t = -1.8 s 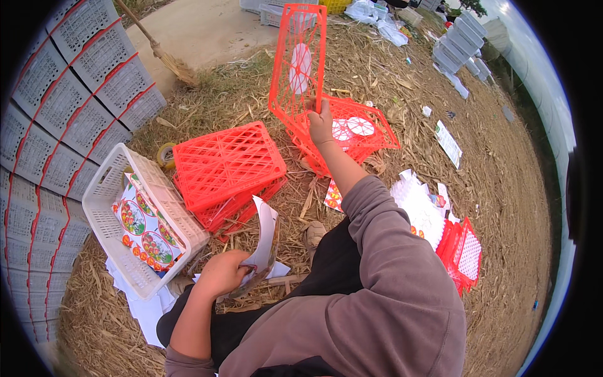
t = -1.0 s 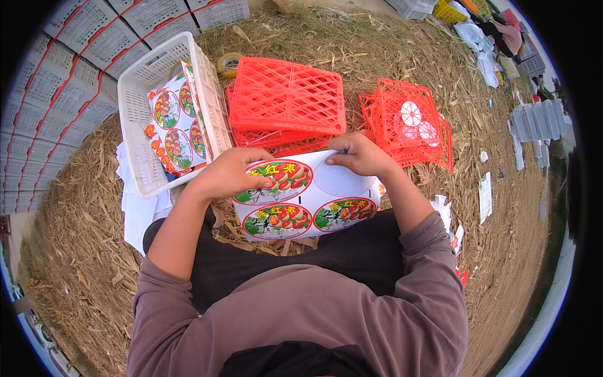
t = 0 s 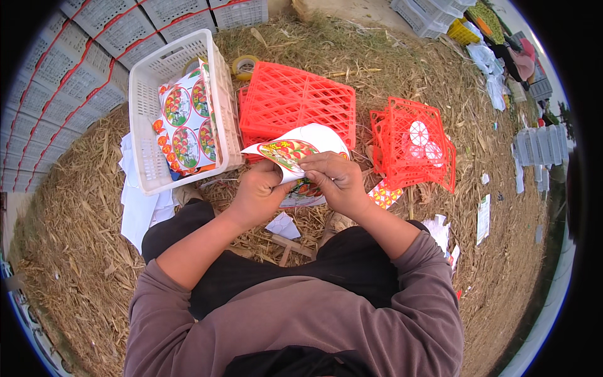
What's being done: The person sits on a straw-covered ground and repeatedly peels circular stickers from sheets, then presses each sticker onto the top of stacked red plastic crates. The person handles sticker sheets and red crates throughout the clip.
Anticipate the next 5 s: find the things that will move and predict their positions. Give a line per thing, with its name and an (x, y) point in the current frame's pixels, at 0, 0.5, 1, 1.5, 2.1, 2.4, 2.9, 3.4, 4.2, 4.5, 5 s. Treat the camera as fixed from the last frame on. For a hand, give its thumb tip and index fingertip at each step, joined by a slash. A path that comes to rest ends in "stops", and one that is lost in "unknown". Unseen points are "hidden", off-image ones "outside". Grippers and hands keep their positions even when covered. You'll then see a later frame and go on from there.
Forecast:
red lattice crate lid: (301, 104) (301, 104) (301, 104) (301, 104) (308, 104) (315, 76) (429, 109) (415, 136) stops
oval fruit sticker: (288, 154) (359, 112) (302, 104) (304, 109) (305, 99) (324, 77) (430, 111) (416, 134) stops
oval fruit sticker: hidden hidden hidden hidden hidden hidden hidden hidden (284, 167) (285, 159) (287, 145)
oval fruit sticker: hidden hidden hidden hidden hidden hidden hidden (274, 217) (290, 207) (288, 213) (285, 208)
bundle of fruit sticker sheets: (298, 162) (307, 191) (299, 202) (305, 198) (312, 209) (313, 203) (300, 193) (287, 206) (293, 193) (289, 196) (295, 187)
left hand: (292, 185)/(296, 172) (286, 205)/(286, 198) (278, 233)/(291, 228) (280, 226)/(295, 222) (283, 229)/(293, 223) (283, 220)/(293, 214) (284, 204)/(293, 193) (282, 202)/(291, 188) (295, 188)/(293, 180) (292, 189)/(296, 177) (290, 190)/(290, 180)
right hand: (309, 172)/(304, 167) (377, 105)/(371, 106) (289, 118)/(293, 108) (293, 147)/(294, 119) (320, 139)/(317, 120) (337, 123)/(337, 107) (426, 144)/(431, 140) (316, 192)/(312, 172) (302, 184)/(298, 171) (304, 181)/(299, 173) (317, 155)/(316, 154)

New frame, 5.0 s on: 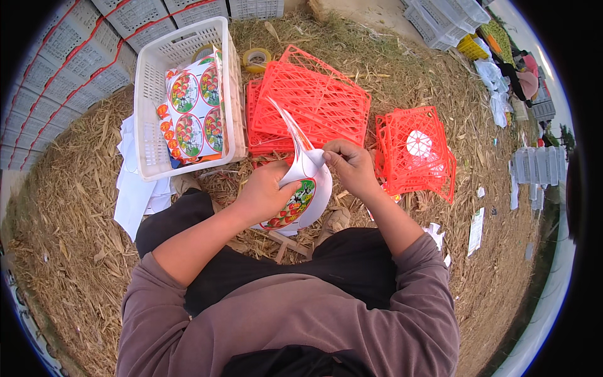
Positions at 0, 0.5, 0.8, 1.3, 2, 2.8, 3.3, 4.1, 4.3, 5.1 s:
red lattice crate lid: (314, 104) (314, 104) (314, 104) (314, 104) (316, 101) (417, 144) stops
oval fruit sticker: (298, 141) (379, 100) (334, 65) (323, 96) (317, 103) (419, 141) stops
oval fruit sticker: (290, 205) hidden hidden hidden hidden (282, 215) (307, 151) (293, 162) (304, 161) (306, 107)
bundle of fruit sticker sheets: (301, 184) (291, 187) (291, 205) (291, 204) (298, 214) (304, 193) (323, 176) (296, 183) (297, 177) (297, 196)
left hand: (297, 187)/(298, 176) (261, 218)/(269, 214) (261, 224)/(269, 222) (261, 231)/(268, 228) (265, 232)/(274, 231) (294, 202)/(298, 190) (285, 171)/(286, 146) (298, 182)/(302, 171) (294, 185)/(297, 175) (280, 228)/(294, 219)
right hand: (326, 154)/(325, 153) (385, 102)/(380, 100) (349, 74)/(352, 73) (322, 103)/(331, 92) (320, 142)/(321, 120) (382, 161)/(394, 133) (360, 157)/(360, 157) (308, 178)/(305, 169) (319, 163)/(315, 163) (296, 119)/(299, 109)

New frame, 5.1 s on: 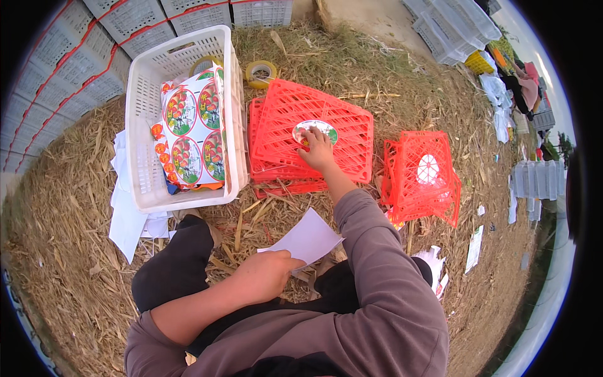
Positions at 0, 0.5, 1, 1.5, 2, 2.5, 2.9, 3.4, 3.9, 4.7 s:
red lattice crate lid: (314, 128) (314, 128) (328, 115) (454, 137) (438, 180) stops
oval fruit sticker: (315, 133) (317, 139) (333, 109) (454, 139) (426, 166) stops
oval fruit sticker: hidden hidden hidden hidden hidden hidden (253, 153) (312, 158) (314, 159) hidden
bundle of fruit sticker sheets: (305, 240) (310, 243) (318, 248) (312, 237) (304, 238) (298, 199) (298, 154) (346, 207) (337, 210) (288, 229)
white sticker backing sheet: hidden hidden hidden hidden (312, 233) (353, 167) (424, 160) hidden hidden hidden
left hand: (287, 274)/(302, 264) (288, 272)/(301, 265) (292, 265)/(303, 260) (302, 247)/(306, 236) (312, 233)/(305, 217) (288, 202)/(300, 198) (253, 203)/(275, 182) (285, 196)/(298, 190) (283, 190)/(284, 194) (290, 225)/(293, 215)
right hand: (302, 143)/(305, 132) (312, 180)/(312, 151) (357, 146)/(352, 128) (452, 177)/(453, 173) (346, 220)/(344, 198) (404, 161)/(401, 151) (439, 162)/(438, 154) (385, 167)/(373, 156) (425, 166)/(422, 154) (300, 227)/(304, 213)

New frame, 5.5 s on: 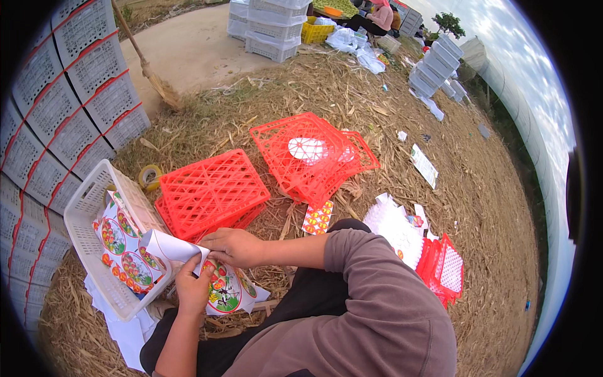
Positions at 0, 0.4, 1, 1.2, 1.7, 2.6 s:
oval fruit sticker: hidden (197, 245) (192, 230) (194, 250) (209, 244) (210, 167)
bundle of fruit sticker sheets: (205, 269) (203, 261) (196, 252) (196, 263) (217, 262) (227, 286)
left hand: (211, 265)/(207, 255) (212, 264)/(211, 256) (214, 267)/(215, 255) (215, 268)/(216, 257) (214, 271)/(213, 251) (220, 311)/(226, 304)
right hand: (213, 258)/(203, 248) (220, 255)/(207, 248) (222, 259)/(205, 241) (222, 258)/(209, 249) (219, 245)/(222, 243) (226, 165)/(225, 159)

